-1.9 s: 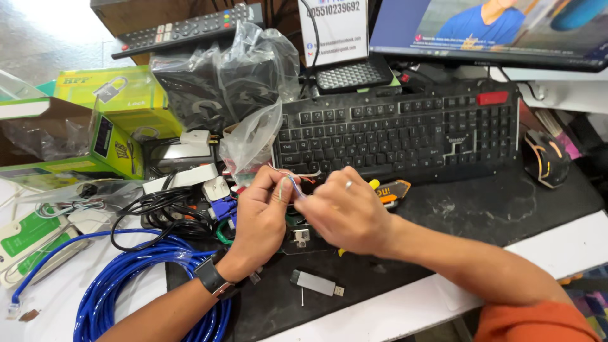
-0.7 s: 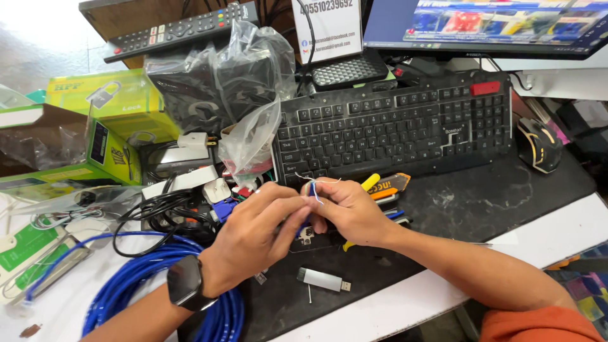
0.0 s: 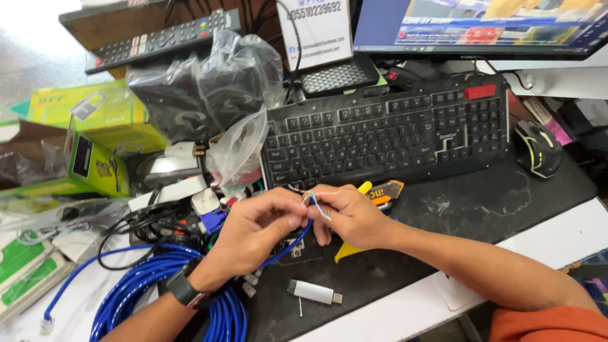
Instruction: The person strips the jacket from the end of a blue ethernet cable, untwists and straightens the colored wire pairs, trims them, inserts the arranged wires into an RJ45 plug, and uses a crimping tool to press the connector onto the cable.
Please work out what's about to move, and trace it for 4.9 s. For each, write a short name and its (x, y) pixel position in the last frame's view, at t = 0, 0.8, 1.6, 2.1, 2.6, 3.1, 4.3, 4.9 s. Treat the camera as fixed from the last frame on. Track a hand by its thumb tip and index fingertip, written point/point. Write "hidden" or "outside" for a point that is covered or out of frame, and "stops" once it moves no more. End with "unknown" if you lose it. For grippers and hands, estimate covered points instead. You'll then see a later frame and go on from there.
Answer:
blue ethernet cable: (175, 259) (212, 258) (206, 256) (201, 258) (193, 257) (192, 259) (197, 259) (199, 258)
left hand: (299, 220)/(307, 212) (301, 216)/(302, 208) (315, 229)/(310, 216) (313, 231)/(314, 218) (292, 214)/(299, 207) (305, 233)/(308, 225) (308, 232)/(311, 213) (301, 224)/(300, 220)

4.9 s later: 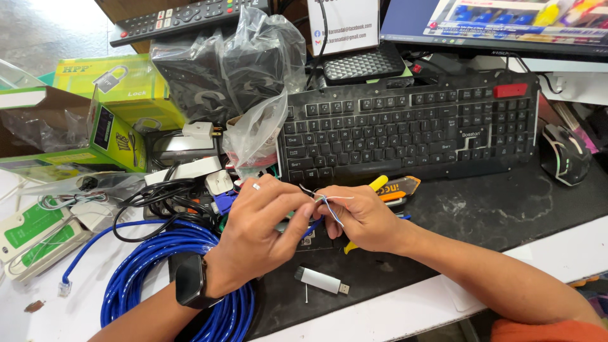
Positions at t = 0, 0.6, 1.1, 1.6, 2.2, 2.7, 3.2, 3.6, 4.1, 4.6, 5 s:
left hand: (305, 207)/(304, 203) (309, 225)/(317, 210) (318, 224)/(325, 209) (300, 221)/(318, 208) (303, 235)/(323, 220) (307, 212)/(314, 202) (303, 200)/(302, 191) (300, 194)/(300, 197) (313, 225)/(314, 221) (301, 192)/(293, 191) (304, 198)/(300, 181)

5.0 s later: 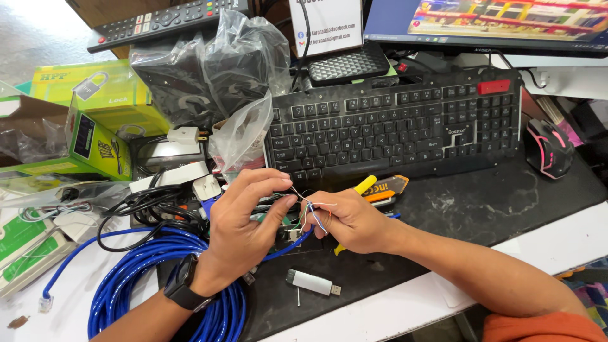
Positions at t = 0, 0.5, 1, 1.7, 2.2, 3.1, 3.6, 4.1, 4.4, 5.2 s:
blue ethernet cable: (173, 246) (172, 244) (170, 243) (165, 243) (164, 246) (172, 260) (163, 252) (157, 248) stops
left hand: (291, 198)/(285, 182) (287, 196)/(283, 181) (284, 200)/(290, 204) (293, 206)/(295, 199) (289, 204)/(292, 211) (331, 214)/(333, 206) (317, 220)/(315, 221) (301, 195)/(301, 202) (314, 196)/(315, 201) (312, 201)/(311, 203)
right hand: (314, 214)/(308, 220) (315, 213)/(304, 214) (318, 212)/(303, 216) (312, 209)/(303, 216) (312, 215)/(308, 227) (320, 219)/(318, 232) (314, 227)/(310, 231) (309, 224)/(303, 220) (319, 211)/(304, 219) (312, 214)/(310, 219)

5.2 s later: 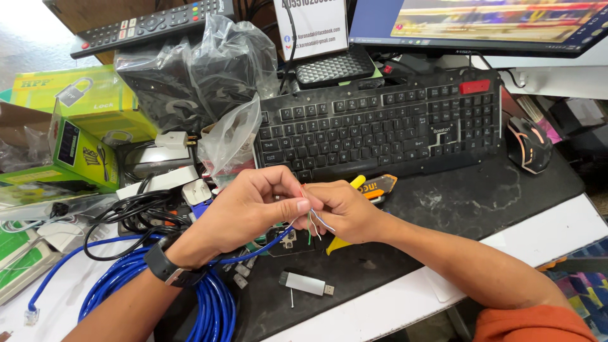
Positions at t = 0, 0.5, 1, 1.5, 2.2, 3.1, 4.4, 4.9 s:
left hand: (303, 201)/(302, 203) (298, 193)/(297, 197) (297, 194)/(295, 201) (296, 193)/(294, 200) (305, 213)/(297, 216) (305, 207)/(303, 209) (302, 204)/(307, 203) (310, 209)/(316, 205)
right hand: (303, 214)/(302, 219) (301, 213)/(300, 218) (302, 217)/(301, 219) (301, 219)/(302, 220) (307, 209)/(305, 216) (304, 215)/(304, 217) (334, 169)/(321, 162) (318, 207)/(320, 194)

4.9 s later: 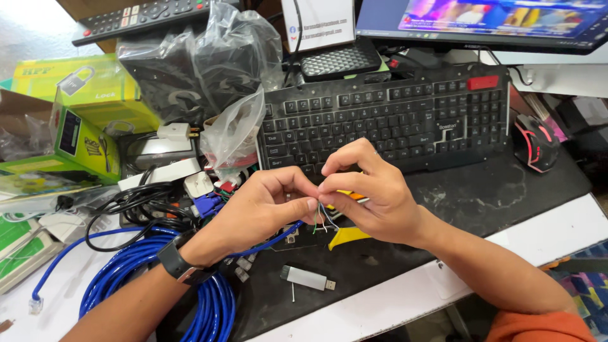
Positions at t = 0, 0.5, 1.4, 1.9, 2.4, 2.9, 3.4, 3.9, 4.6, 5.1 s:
left hand: (314, 203)/(319, 200) (312, 204)/(323, 198) (304, 188)/(312, 185) (313, 195)/(320, 192) (318, 202)/(321, 199) (322, 204)/(318, 205) (309, 193)/(310, 196) (308, 193)/(311, 196) (305, 192)/(308, 198) (291, 175)/(297, 181)
right hand: (322, 201)/(325, 189) (329, 192)/(330, 187) (326, 196)/(335, 175) (323, 198)/(324, 188) (324, 195)/(327, 189) (322, 201)/(326, 194) (320, 195)/(321, 191) (325, 198)/(323, 196) (326, 201)/(322, 199) (327, 176)/(318, 189)

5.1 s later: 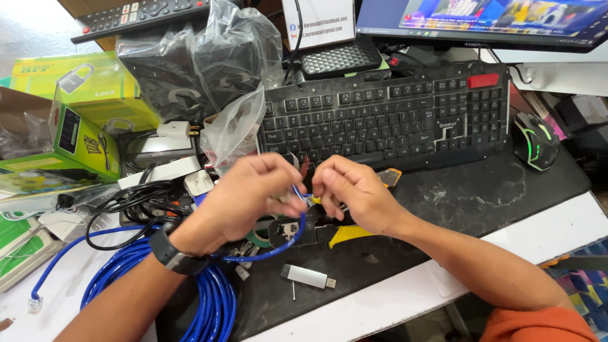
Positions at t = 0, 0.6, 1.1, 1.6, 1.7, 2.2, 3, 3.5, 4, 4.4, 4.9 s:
blue ethernet cable: (150, 245) (156, 252) (165, 258) (159, 256) (156, 255) (150, 257) (156, 249) (156, 250) (163, 248) (160, 248) (166, 244)
left hand: (292, 174)/(297, 180) (288, 160)/(290, 165) (295, 153)/(298, 156) (276, 159)/(303, 162) (276, 165)/(303, 169) (276, 159)/(293, 166) (288, 165)/(297, 175) (310, 180)/(317, 185) (298, 165)/(306, 176) (300, 167)/(312, 175) (305, 175)/(314, 176)
right hand: (327, 175)/(318, 187) (293, 205)/(291, 196) (313, 186)/(287, 179) (312, 182)/(289, 177) (309, 181)/(284, 170) (303, 183)/(292, 179) (315, 150)/(306, 147) (321, 155)/(317, 164) (321, 216)/(318, 189) (324, 172)/(316, 168) (319, 153)/(320, 154)

